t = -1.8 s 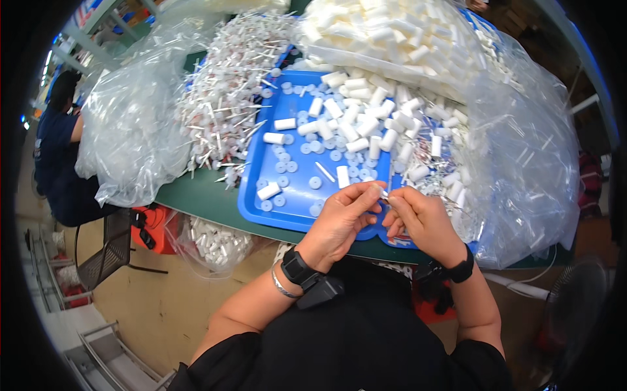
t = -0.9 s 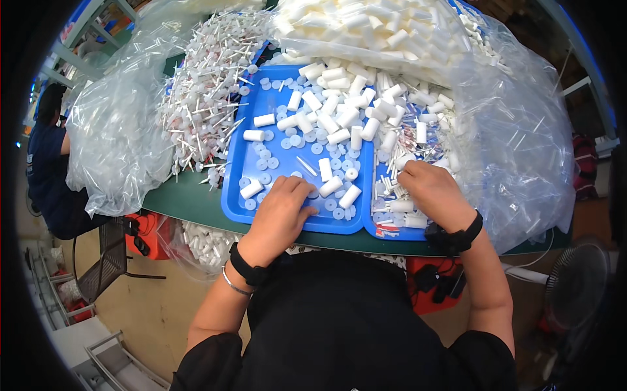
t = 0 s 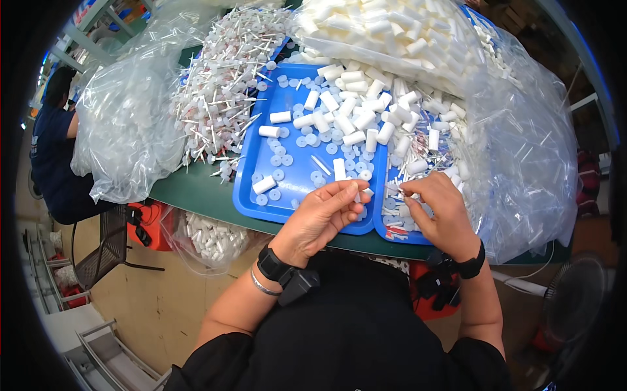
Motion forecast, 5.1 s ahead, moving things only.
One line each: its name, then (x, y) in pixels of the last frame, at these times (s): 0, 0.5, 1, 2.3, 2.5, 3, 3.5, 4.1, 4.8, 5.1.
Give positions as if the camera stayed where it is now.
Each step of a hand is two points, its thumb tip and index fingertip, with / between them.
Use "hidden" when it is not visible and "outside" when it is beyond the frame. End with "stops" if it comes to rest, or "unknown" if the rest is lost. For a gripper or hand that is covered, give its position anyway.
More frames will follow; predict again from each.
translucent plastic disc: (358, 195) (366, 196) (368, 194) (354, 182) (354, 181) (351, 181) (357, 184) (357, 185) (368, 191) (225, 90)
thin white pin with red wire: (404, 195) (396, 201) (394, 203) (373, 191) (374, 191) (372, 189) (376, 190) (376, 191) (376, 191) hidden
left hand: (351, 185)/(363, 186) (357, 185)/(374, 184) (361, 186)/(374, 184) (340, 173)/(355, 175) (342, 174)/(357, 175) (340, 176)/(354, 175) (348, 180)/(358, 176) (347, 180)/(357, 177) (363, 190)/(372, 181) (213, 96)/(229, 88)
right hand: (409, 201)/(408, 192) (407, 209)/(407, 203) (404, 210)/(406, 205) (406, 197)/(401, 193) (398, 200)/(396, 197) (397, 202)/(398, 196) (398, 205)/(402, 198) (399, 198)/(406, 195) (383, 196)/(381, 194) (427, 179)/(427, 167)

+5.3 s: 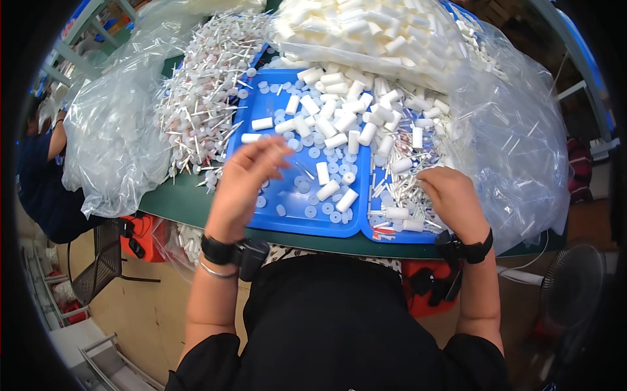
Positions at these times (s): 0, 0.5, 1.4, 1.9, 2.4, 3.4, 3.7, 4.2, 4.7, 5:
translucent plastic disc: hidden hidden (348, 200) (350, 200) (357, 200) (359, 200) (363, 199) (357, 191) (343, 188) (341, 185)
thin white pin with red wire: hidden hidden hidden hidden (384, 200) (377, 200) (370, 201) (373, 198) (363, 198) (359, 191)
left hand: (278, 152)/(284, 142) (312, 214)/(309, 199) (336, 191)/(347, 189) (340, 193)/(351, 191) (345, 192)/(358, 191) (346, 192)/(359, 190) (352, 195)/(364, 193) (343, 189)/(356, 187) (332, 186)/(345, 181) (332, 181)/(343, 176)
right hand: (425, 184)/(423, 175) (408, 183)/(407, 182) (411, 177)/(410, 173) (411, 176)/(412, 175) (392, 201)/(396, 197) (393, 209)/(391, 200) (378, 209)/(382, 203) (384, 194)/(381, 195) (396, 191)/(393, 187) (389, 201)/(391, 196)

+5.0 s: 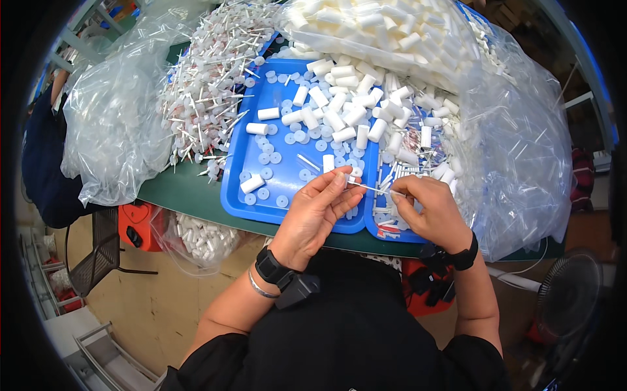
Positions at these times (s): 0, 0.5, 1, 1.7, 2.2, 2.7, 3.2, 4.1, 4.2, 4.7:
translucent plastic disc: (348, 179) (360, 185) (282, 108) hidden hidden hidden hidden hidden hidden hidden
translucent plastic disc: hidden hidden hidden hidden hidden hidden hidden hidden (305, 188) (355, 197)
left hand: (339, 175)/(350, 170) (351, 184)/(362, 176) (266, 123)/(281, 116) (322, 192)/(320, 176) (312, 199)/(317, 180) (311, 199)/(313, 186) (312, 197)/(312, 186) (315, 197)/(313, 187) (314, 195)/(310, 182) (346, 201)/(357, 194)
right hand: (396, 198)/(399, 193) (386, 197)/(390, 193) (416, 177)/(413, 165) (432, 140)/(427, 131) (451, 187)/(445, 163) (443, 200)/(434, 183) (442, 179)/(438, 154) (443, 194)/(445, 192) (451, 190)/(453, 187) (434, 194)/(435, 192)

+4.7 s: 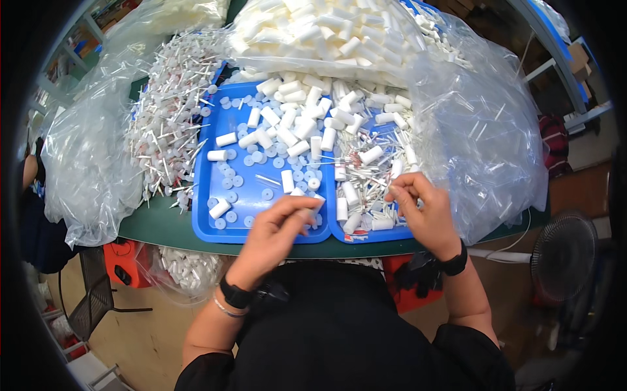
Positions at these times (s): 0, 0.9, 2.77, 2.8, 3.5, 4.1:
translucent plastic disc: (315, 207) (327, 205) (307, 193) (307, 193) (330, 202) (329, 202)
thin white pin with red wire: (395, 198) (383, 190) (324, 200) (325, 200) (353, 203) (351, 204)
left hand: (308, 212)/(317, 204) (317, 199)/(335, 190) (299, 192)/(318, 193) (297, 191)/(316, 192) (321, 197)/(335, 193) (321, 199)/(333, 194)
right hand: (393, 191)/(394, 189) (386, 187)/(376, 186) (407, 199)/(402, 190) (414, 197)/(410, 191) (387, 208)/(387, 200) (380, 211)/(380, 204)

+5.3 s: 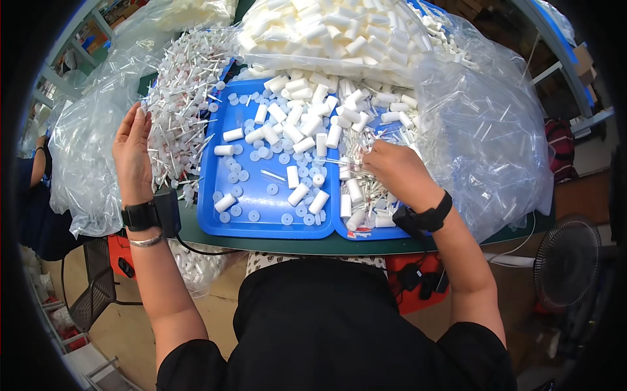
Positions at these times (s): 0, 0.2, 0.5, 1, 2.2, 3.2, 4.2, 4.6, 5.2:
translucent plastic disc: hidden hidden hidden hidden (330, 197) (342, 198) (311, 189) (315, 191) (318, 192)
thin white pin with red wire: hidden (373, 158) (374, 180) (359, 189) (353, 195) (349, 199) (328, 200) stops
left hand: (138, 113)/(140, 104) (159, 110)/(142, 98) (294, 193)/(295, 174) (300, 180)/(309, 169) (317, 190)/(330, 190) (331, 198)/(346, 193) (299, 186)/(313, 183) (304, 186)/(317, 185) (306, 189)/(320, 186)
right hand: (372, 167)/(371, 163) (384, 161)/(384, 155) (385, 185)/(389, 180) (377, 199)/(370, 194) (369, 199)/(369, 196) (352, 208)/(356, 206) (393, 201)/(394, 200) (396, 212)/(402, 214) (387, 216)/(388, 214)

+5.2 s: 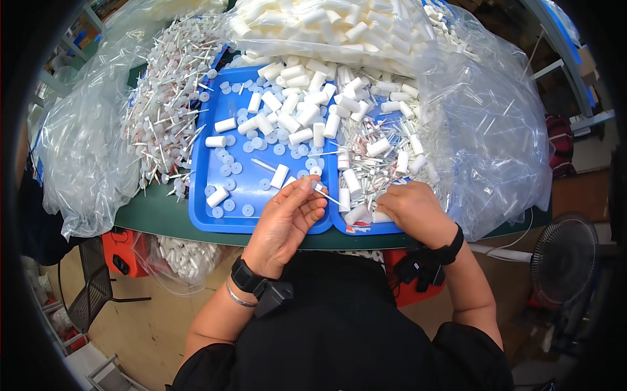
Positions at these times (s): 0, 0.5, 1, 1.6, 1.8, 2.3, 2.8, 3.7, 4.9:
translucent plastic disc: (315, 185) (315, 185) (326, 183) (323, 184) (335, 188) hidden hidden hidden hidden
thin white pin with red wire: (328, 196) (328, 196) (349, 193) (343, 191) (346, 190) hidden hidden hidden hidden
translucent plastic disc: hidden hidden hidden hidden hidden hidden hidden (260, 145) (327, 192)
thin white pin with red wire: hidden hidden hidden hidden hidden hidden hidden (396, 157) (371, 179)
left hand: (302, 182)/(316, 179) (304, 182)/(318, 178) (317, 180)/(328, 175) (314, 183)/(324, 176) (329, 190)/(340, 177) (240, 136)/(252, 129) (266, 162)/(266, 149) (260, 150)/(261, 139) (312, 182)/(324, 185)
right hand: (386, 209)/(387, 207) (389, 202)/(390, 201) (371, 207)/(371, 200) (365, 200)/(366, 194) (354, 201)/(351, 195) (345, 166)/(342, 156) (352, 161)/(349, 155) (387, 164)/(386, 160) (359, 188)/(360, 181)

